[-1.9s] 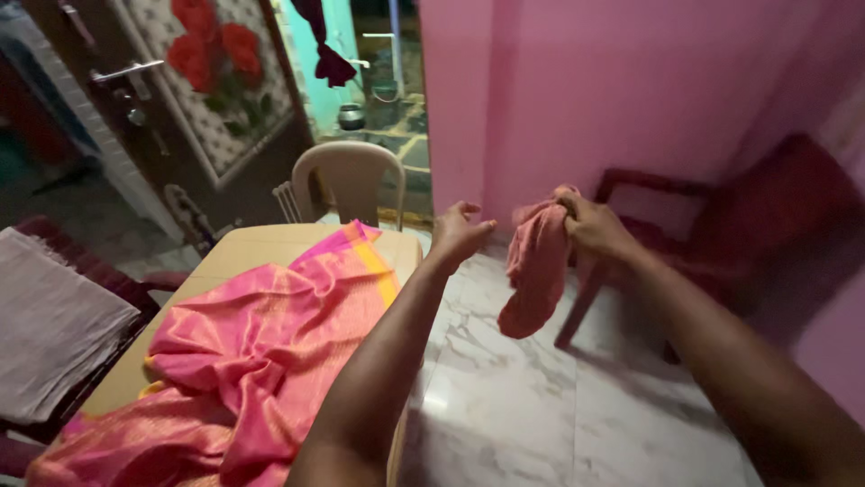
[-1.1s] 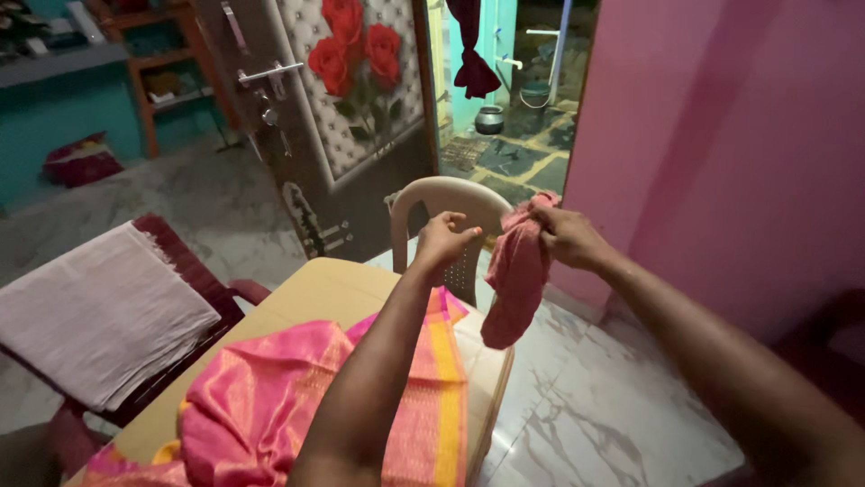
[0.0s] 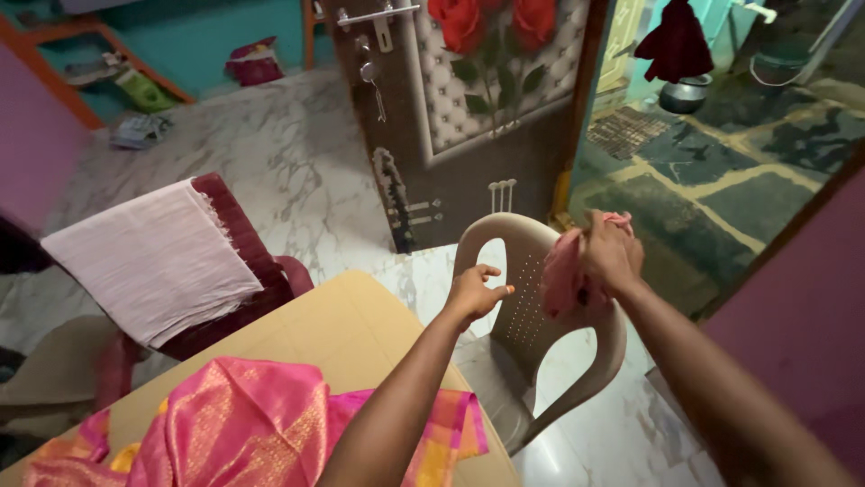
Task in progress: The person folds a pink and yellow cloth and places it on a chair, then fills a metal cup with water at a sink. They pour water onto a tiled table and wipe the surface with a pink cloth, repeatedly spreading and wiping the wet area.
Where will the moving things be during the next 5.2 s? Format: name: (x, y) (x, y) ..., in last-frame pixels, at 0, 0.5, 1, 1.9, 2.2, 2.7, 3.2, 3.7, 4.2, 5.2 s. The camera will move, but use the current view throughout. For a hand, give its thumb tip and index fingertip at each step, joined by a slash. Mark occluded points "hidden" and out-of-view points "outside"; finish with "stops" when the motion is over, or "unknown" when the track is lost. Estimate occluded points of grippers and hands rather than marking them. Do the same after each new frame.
small dusty-pink rag: (573, 268) (566, 284) (542, 330) stops
pink and yellow silk cloth: (257, 433) (257, 433) (257, 433) outside outside (222, 319) outside outside (193, 362) (179, 248)
left hand: (511, 290)/(496, 273) (471, 311)/(455, 297) (320, 441)/(303, 426) outside outside outside outside outside outside outside
right hand: (583, 232)/(588, 212) (568, 282)/(578, 263) (420, 401)/(416, 375) outside outside (207, 458)/(205, 430) outside outside (261, 438)/(257, 423) (255, 456)/(249, 437)

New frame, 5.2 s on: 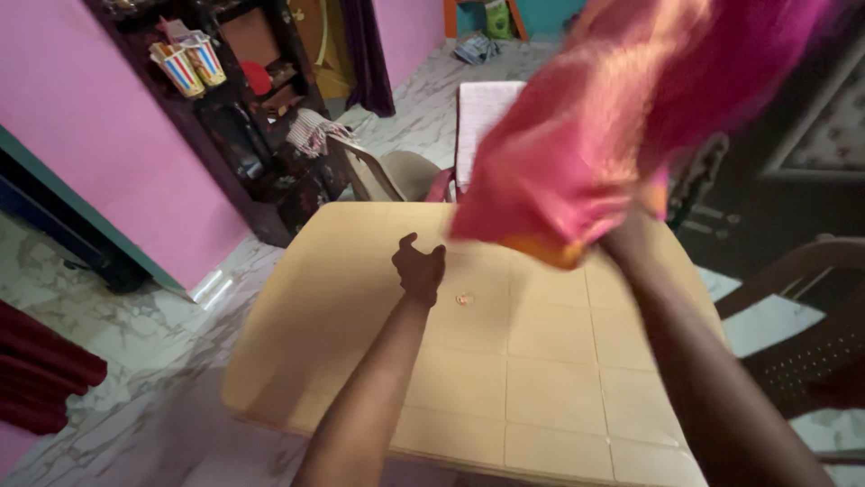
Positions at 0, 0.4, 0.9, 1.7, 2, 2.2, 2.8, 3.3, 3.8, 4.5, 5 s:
small dusty-pink rag: (841, 386) (841, 386) (841, 386) (841, 386) (841, 386) (841, 386) outside outside (709, 272) (491, 325) hidden
pink and yellow silk cloth: (601, 129) (537, 326) (646, 274) outside outside outside outside outside outside hidden hidden
left hand: (444, 253)/(414, 240) (501, 288)/(476, 258) (625, 244)/(616, 231) outside outside outside outside outside (647, 249)/(640, 244) (371, 286)/(357, 270) (82, 336)/(82, 368)
right hand: (554, 291)/(554, 278) (560, 329)/(557, 314) (668, 258)/(691, 208) outside outside outside outside outside (795, 175)/(810, 173) (448, 261)/(448, 234) (193, 284)/(216, 273)

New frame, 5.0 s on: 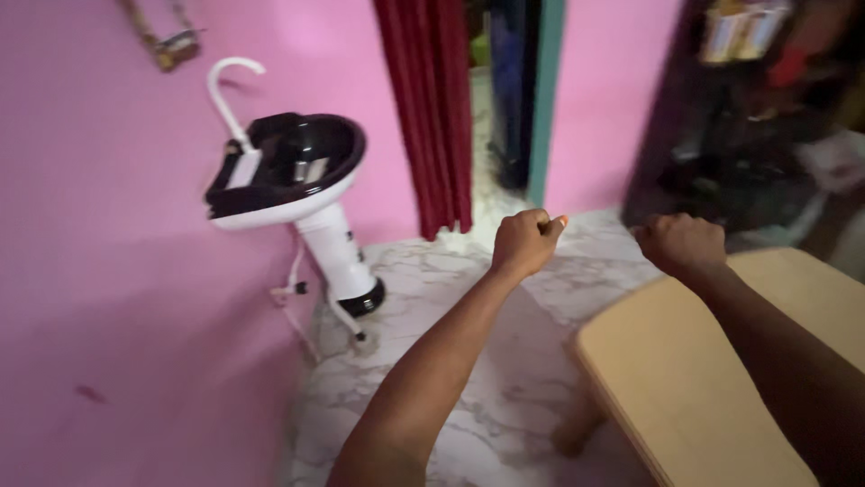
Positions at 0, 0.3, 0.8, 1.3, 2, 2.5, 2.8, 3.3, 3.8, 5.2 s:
metal cup: (301, 170) (301, 170) (301, 170) (301, 170) (301, 170) (301, 170) (301, 170) (301, 170) (264, 133) (264, 125)
black tap knob: (232, 147) (232, 147) (232, 147) (232, 147) (232, 147) (232, 147) (232, 147) (232, 147) (232, 147) (201, 95)
left hand: (565, 221)/(547, 241) (477, 185)/(458, 201) (351, 152)/(340, 161) (270, 131)/(263, 141) (235, 103)/(230, 114) (232, 113)/(224, 122) (224, 128)/(218, 138) (231, 158)/(227, 167) (256, 159)/(233, 160) (272, 148)/(261, 142)
right hand: (635, 232)/(654, 235) (534, 191)/(548, 190) (403, 132)/(414, 131) (323, 116)/(333, 117) (276, 98)/(284, 97) (261, 108)/(265, 107) (267, 135)/(263, 133) (261, 161)/(263, 163) (250, 156)/(247, 157) (182, 138)/(180, 142)

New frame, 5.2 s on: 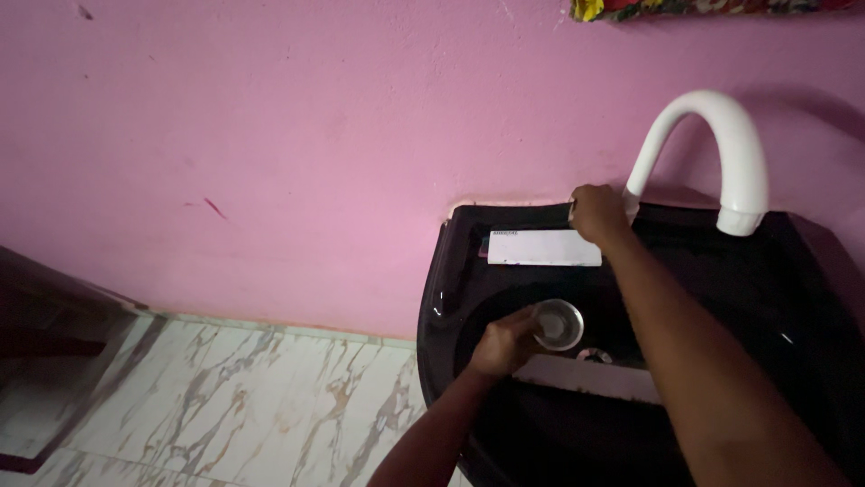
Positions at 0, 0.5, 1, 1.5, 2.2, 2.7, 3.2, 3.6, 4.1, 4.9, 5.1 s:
metal cup: (556, 326) (553, 323) (584, 314) (605, 329) (606, 327) (610, 326) (610, 322) (595, 311) (518, 288) (532, 291) (528, 289)
left hand: (544, 343)/(542, 322) (549, 346)/(544, 320) (579, 335)/(573, 319) (597, 354)/(591, 337) (602, 354)/(594, 334) (606, 352)/(598, 333) (605, 347)/(602, 327) (589, 336)/(585, 318) (516, 311)/(504, 300) (524, 311)/(515, 296) (524, 314)/(512, 299)
right hand: (576, 208)/(574, 209) (590, 248)/(583, 213) (607, 286)/(606, 282) (618, 323)/(618, 313) (613, 341)/(614, 319) (613, 340)/(615, 326) (619, 329)/(617, 338) (605, 336)/(604, 338) (567, 277)/(568, 276) (590, 222)/(598, 188) (595, 229)/(590, 194)

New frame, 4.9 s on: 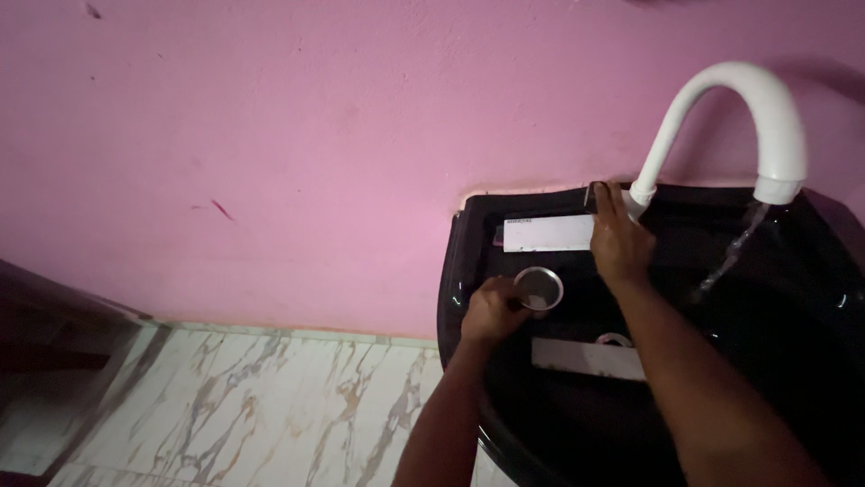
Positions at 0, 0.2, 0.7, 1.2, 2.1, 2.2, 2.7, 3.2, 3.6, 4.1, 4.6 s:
metal cup: (538, 289) (534, 288) (534, 289) (534, 287) (454, 205) (416, 199) (194, 242) outside outside outside outside
black tap knob: (599, 196) (592, 195) (593, 193) (615, 144) (615, 144) (615, 144) hidden hidden hidden hidden hidden
left hand: (532, 310)/(523, 295) (532, 313)/(519, 298) (530, 311)/(520, 298) (528, 306)/(518, 291) (463, 224)/(445, 212) (424, 216)/(407, 207) (207, 252)/(187, 246) (0, 362)/outside outside outside outside
right hand: (595, 218)/(602, 185) (600, 226)/(595, 190) (600, 231)/(599, 190) (576, 288)/(569, 270) (501, 220)/(484, 185) (466, 208)/(442, 173) (273, 230)/(237, 204) (94, 324)/(33, 308) outside outside outside

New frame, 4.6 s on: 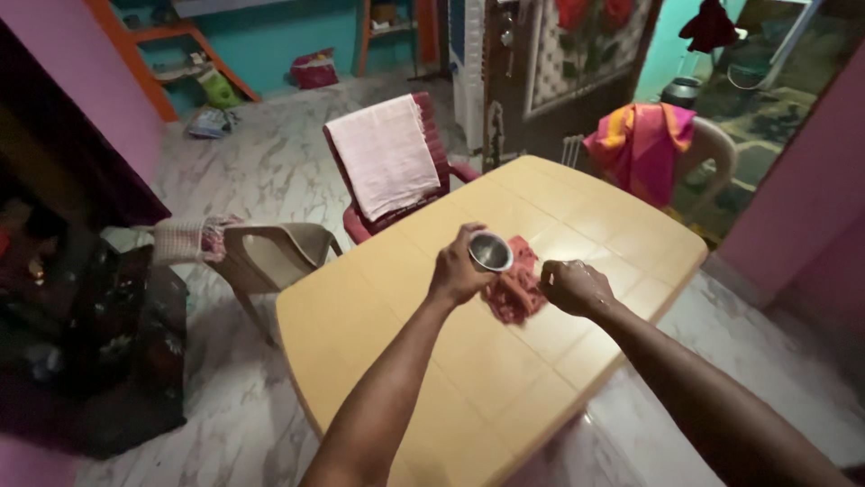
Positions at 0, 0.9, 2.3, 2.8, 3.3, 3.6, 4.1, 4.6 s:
metal cup: (489, 253) (566, 167) (417, 179) (370, 227) (451, 210) (494, 197) (547, 168) (534, 174)
left hand: (501, 270)/(481, 225) (564, 167)/(577, 138) (434, 183)/(399, 167) (388, 232)/(345, 209) (452, 225)/(447, 182) (497, 214)/(496, 170) (559, 180)/(535, 146) (550, 183)/(520, 157)
right hand: (543, 284)/(546, 282) (565, 184)/(561, 188) (489, 38)/(485, 58) (428, 248)/(424, 248) (453, 232)/(453, 238) (494, 218)/(497, 223) (556, 167)/(562, 175) (636, 147)/(638, 156)

